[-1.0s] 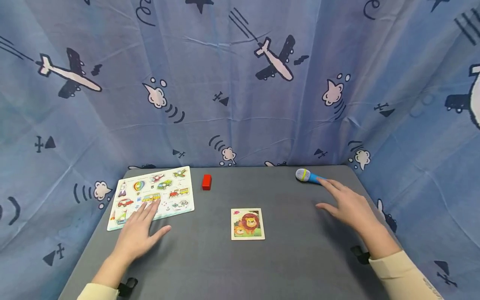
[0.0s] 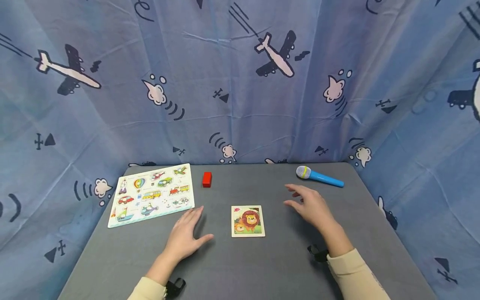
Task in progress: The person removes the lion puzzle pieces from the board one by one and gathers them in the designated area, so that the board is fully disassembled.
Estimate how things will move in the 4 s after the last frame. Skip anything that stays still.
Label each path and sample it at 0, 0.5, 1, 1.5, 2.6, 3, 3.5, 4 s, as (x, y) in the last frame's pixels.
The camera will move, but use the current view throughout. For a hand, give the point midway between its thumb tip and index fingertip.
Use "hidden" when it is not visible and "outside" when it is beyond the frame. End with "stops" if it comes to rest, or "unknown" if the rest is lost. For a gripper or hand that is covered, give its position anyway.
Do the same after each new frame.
left hand: (217, 220) (232, 222) (242, 222) stops
right hand: (293, 193) (277, 197) (258, 203) (246, 206) (244, 210) stops

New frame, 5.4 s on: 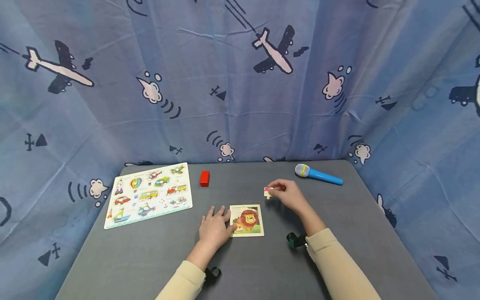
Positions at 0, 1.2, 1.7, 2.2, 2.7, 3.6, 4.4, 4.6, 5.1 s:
white jigsaw piece with pink mark: (268, 193) (278, 195) stops
white and red-brown mane jigsaw piece: (246, 211) (246, 211) (246, 211) (246, 211) (246, 211) (245, 210) (245, 210) (245, 206) (269, 192)
right hand: (276, 188) (286, 190) (281, 186) (266, 193) (254, 204) (247, 214) (249, 211) (250, 206) (276, 189)

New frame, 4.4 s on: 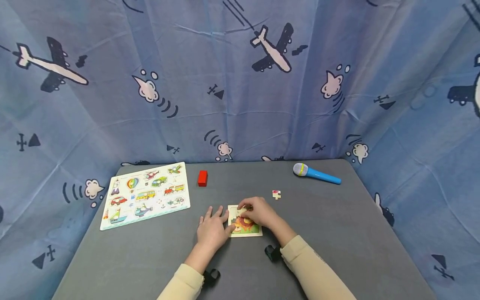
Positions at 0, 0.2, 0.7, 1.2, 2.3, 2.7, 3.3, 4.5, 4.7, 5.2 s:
white and red-brown mane jigsaw piece: (243, 210) (243, 206) (267, 192) (286, 190) (290, 193) stops
right hand: (247, 211) (248, 206) (275, 188) (294, 187) (299, 187) (294, 183) (278, 190) (255, 213) (256, 214) (258, 209)

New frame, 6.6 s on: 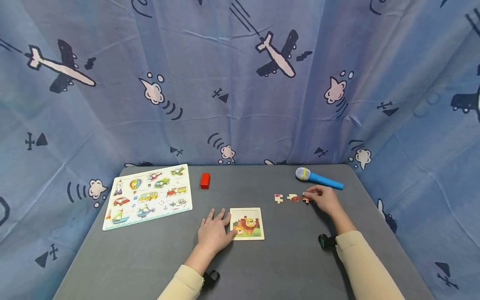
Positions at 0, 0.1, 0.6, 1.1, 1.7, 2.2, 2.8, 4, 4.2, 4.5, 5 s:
green and orange jigsaw piece: (238, 223) (238, 223) (238, 223) (238, 223) (238, 223) (238, 223) (238, 223) (238, 219) (238, 218) (254, 207) (277, 209)
right hand: (313, 192) (313, 193) (313, 190) (300, 186) (276, 198) (254, 212) (242, 218) (242, 219) (244, 215) (259, 203) (284, 205)

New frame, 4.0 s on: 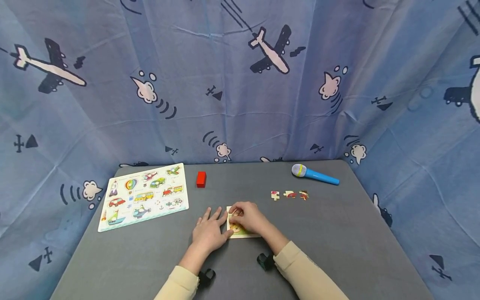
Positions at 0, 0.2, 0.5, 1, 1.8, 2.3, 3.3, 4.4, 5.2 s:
green and orange jigsaw piece: (235, 217) (235, 216) (250, 205) (273, 206) (278, 207) stops
right hand: (238, 217) (240, 213) (255, 200) (280, 202) (287, 201) (278, 195) (248, 217) (247, 217) (251, 209)

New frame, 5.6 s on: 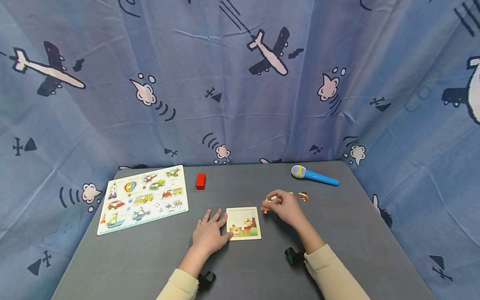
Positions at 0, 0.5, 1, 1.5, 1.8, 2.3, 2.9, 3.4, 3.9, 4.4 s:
red and orange lion jigsaw piece: (266, 207) (291, 209) stops
right hand: (273, 201) (297, 202) (299, 205) (292, 196) (276, 201) (257, 216) (256, 221) stops

